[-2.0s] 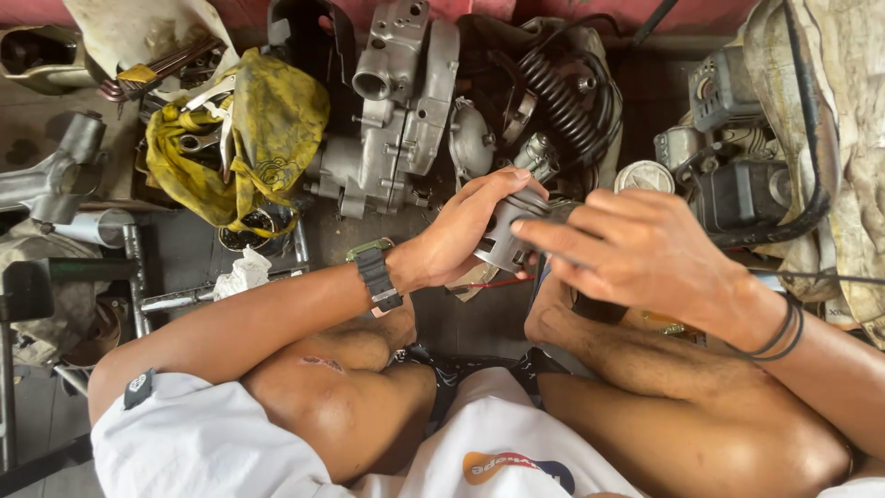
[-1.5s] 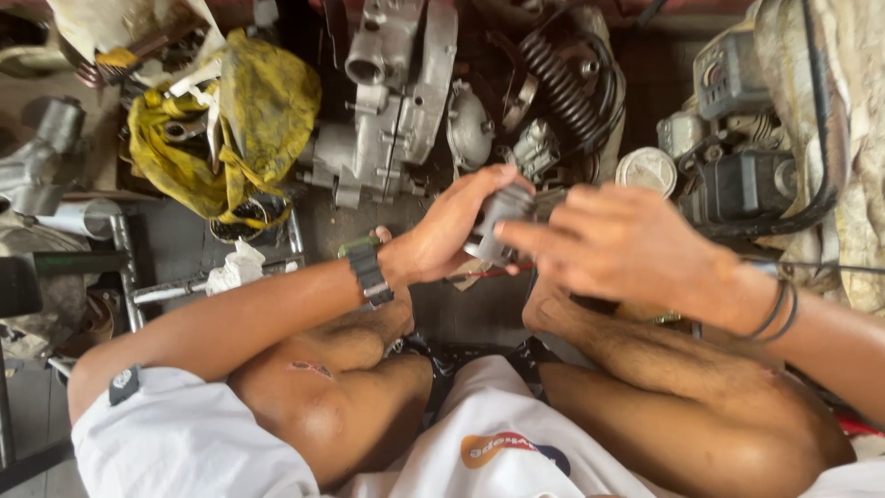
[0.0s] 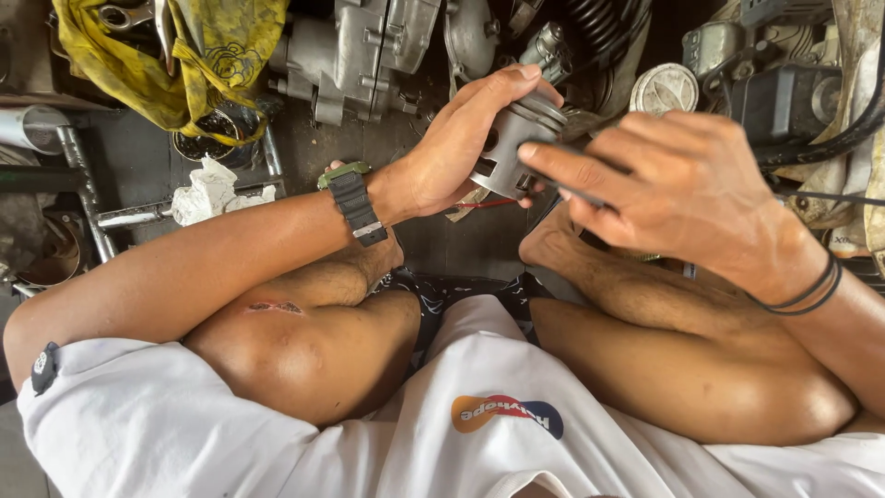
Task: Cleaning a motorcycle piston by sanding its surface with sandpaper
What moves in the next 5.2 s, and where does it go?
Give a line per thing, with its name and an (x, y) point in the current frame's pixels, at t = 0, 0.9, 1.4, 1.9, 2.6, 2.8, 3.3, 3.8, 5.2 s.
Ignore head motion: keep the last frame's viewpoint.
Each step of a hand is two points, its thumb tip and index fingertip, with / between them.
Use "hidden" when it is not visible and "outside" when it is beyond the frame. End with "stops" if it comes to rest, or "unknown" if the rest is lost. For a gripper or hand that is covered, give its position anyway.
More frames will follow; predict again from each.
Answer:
grey metal piston: (517, 145) (540, 127) (560, 126) (562, 134) (559, 139) (558, 139) (552, 138) (548, 131) (554, 136)
dark grey sandpaper piece: (564, 184) (597, 174) (603, 190) (593, 203) (590, 173) (590, 184) (593, 167) (603, 160) (588, 177)
left hand: (524, 73)/(555, 109) (552, 48)/(585, 80) (580, 44)/(609, 84) (581, 53)/(608, 95) (577, 58)/(604, 100) (577, 60)/(603, 103) (572, 57)/(595, 99) (569, 48)/(596, 84) (570, 60)/(600, 96)
right hand: (572, 177)/(531, 145) (592, 168)/(568, 128) (604, 169)/(570, 138) (598, 183)/(563, 157) (605, 163)/(576, 154) (599, 184)/(561, 167) (611, 171)/(578, 151) (619, 156)/(585, 124) (600, 195)/(554, 164)

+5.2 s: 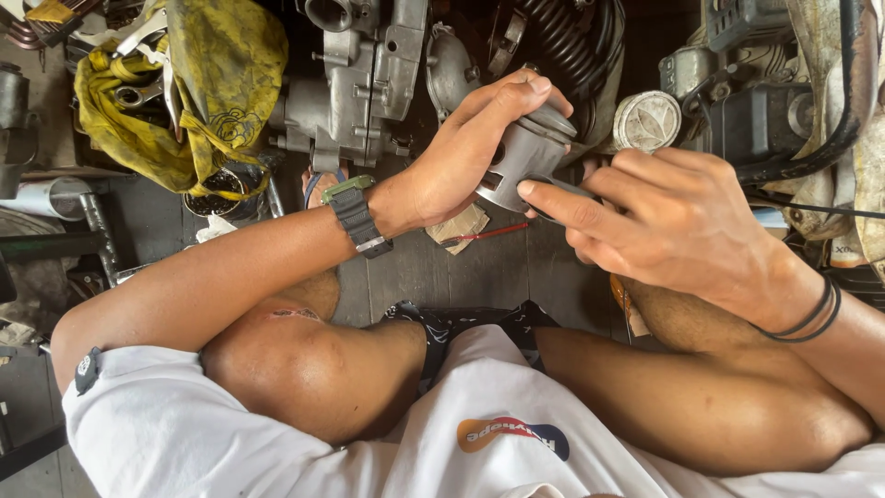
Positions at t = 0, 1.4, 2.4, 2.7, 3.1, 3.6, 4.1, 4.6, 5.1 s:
dark grey sandpaper piece: (564, 192) (557, 203) (569, 185) (573, 181) (577, 182) (585, 187) (569, 192) (632, 191) (614, 160)
right hand: (578, 208)/(531, 182) (579, 218)/(522, 199) (582, 192)/(541, 173) (580, 188)/(537, 168) (579, 182)/(539, 168) (582, 186)/(550, 165) (576, 187)/(561, 169) (653, 164)/(621, 141) (609, 166)/(602, 149)

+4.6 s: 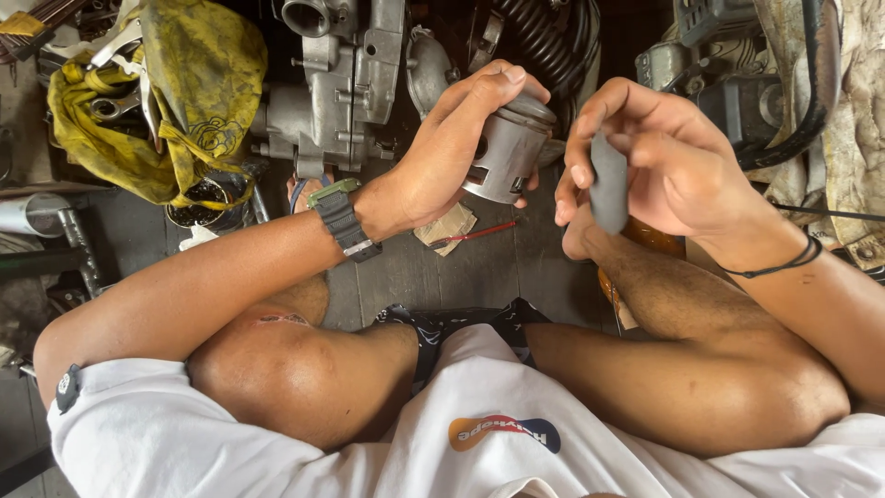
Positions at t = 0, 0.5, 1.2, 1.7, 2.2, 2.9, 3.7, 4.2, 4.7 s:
grey metal piston: (509, 148) (514, 148) (523, 142) (527, 138) (525, 146) (533, 146) stops
dark grey sandpaper piece: (607, 183) (589, 153) (582, 143) (588, 134) (585, 145) (589, 154) (586, 158) stops
left hand: (511, 77)/(543, 103) (516, 81)/(546, 104) (533, 93)/(551, 87) (532, 97)/(553, 75) (525, 98)/(551, 75) (539, 99)/(560, 82) (532, 98)/(554, 90) (539, 101)/(558, 94) (534, 99)/(557, 99)
right hand: (625, 155)/(593, 134) (585, 160)/(577, 143) (553, 159)/(571, 118) (558, 160)/(587, 64) (550, 168)/(540, 80) (543, 176)/(552, 91) (543, 181)/(554, 109) (533, 181)/(554, 103) (548, 183)/(558, 114)

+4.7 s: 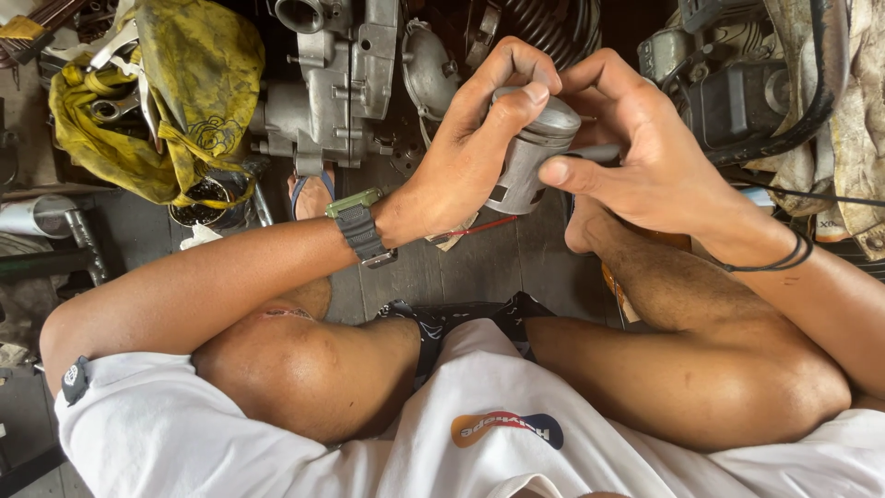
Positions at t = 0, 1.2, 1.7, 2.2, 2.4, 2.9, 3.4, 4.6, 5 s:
dark grey sandpaper piece: (589, 156) (586, 166) (584, 155) (588, 152) (578, 169) (580, 170) (581, 169) (574, 180) (571, 175)
right hand: (548, 178)/(557, 109) (546, 196)/(555, 103) (548, 177)/(560, 105) (554, 168)/(559, 107) (543, 206)/(559, 109) (547, 207)/(564, 107) (548, 201)/(562, 111) (529, 216)/(559, 108) (529, 202)/(554, 102)

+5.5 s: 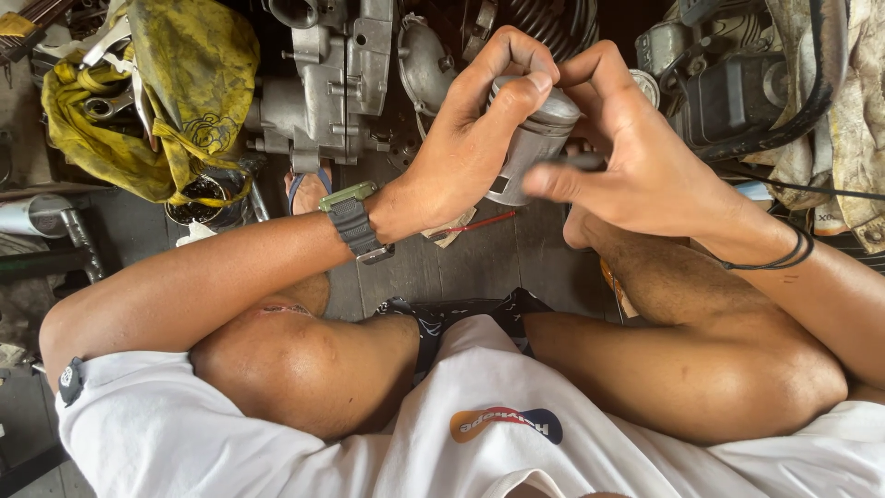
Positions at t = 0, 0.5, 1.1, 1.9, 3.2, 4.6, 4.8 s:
dark grey sandpaper piece: (575, 163) (583, 164) (578, 159) (591, 149) (589, 151) stops
left hand: (535, 86)/(552, 86) (535, 89)/(552, 88) (540, 88)/(553, 86) (541, 80)/(564, 80) (539, 87)/(568, 83) (533, 93)/(565, 90) (548, 100)/(568, 93)
right hand: (533, 191)/(551, 95) (542, 190)/(557, 98) (536, 186)/(557, 96) (550, 183)/(566, 94) stops

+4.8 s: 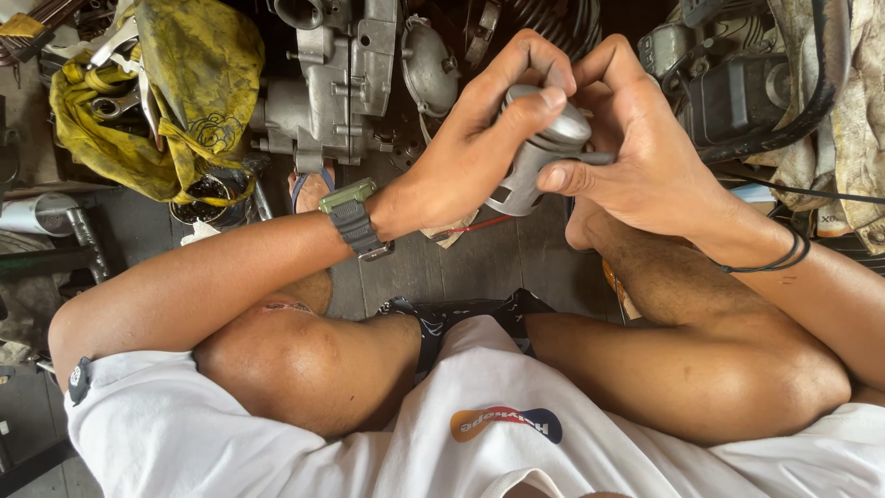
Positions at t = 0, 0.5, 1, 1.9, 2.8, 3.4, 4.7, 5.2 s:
grey metal piston: (539, 151) (531, 146) (530, 140) (533, 140) (532, 142) (537, 145) (537, 154) (533, 168)
dark grey sandpaper piece: (589, 159) (588, 140) (587, 135) (577, 151) (583, 149) (574, 166) (588, 156) (596, 158)
left hand: (550, 101)/(569, 94) (531, 78)/(560, 89) (528, 72)/(560, 79) (540, 79)/(557, 81) (537, 88)/(556, 85) (549, 95)/(558, 89) (557, 100)/(564, 103) (571, 123)/(564, 135)
right hand: (546, 186)/(572, 100) (560, 167)/(556, 98) (561, 156)/(550, 91) (548, 154)/(555, 90) (545, 167)/(555, 98) (536, 197)/(565, 103) (551, 191)/(589, 19) (562, 203)/(613, 3)

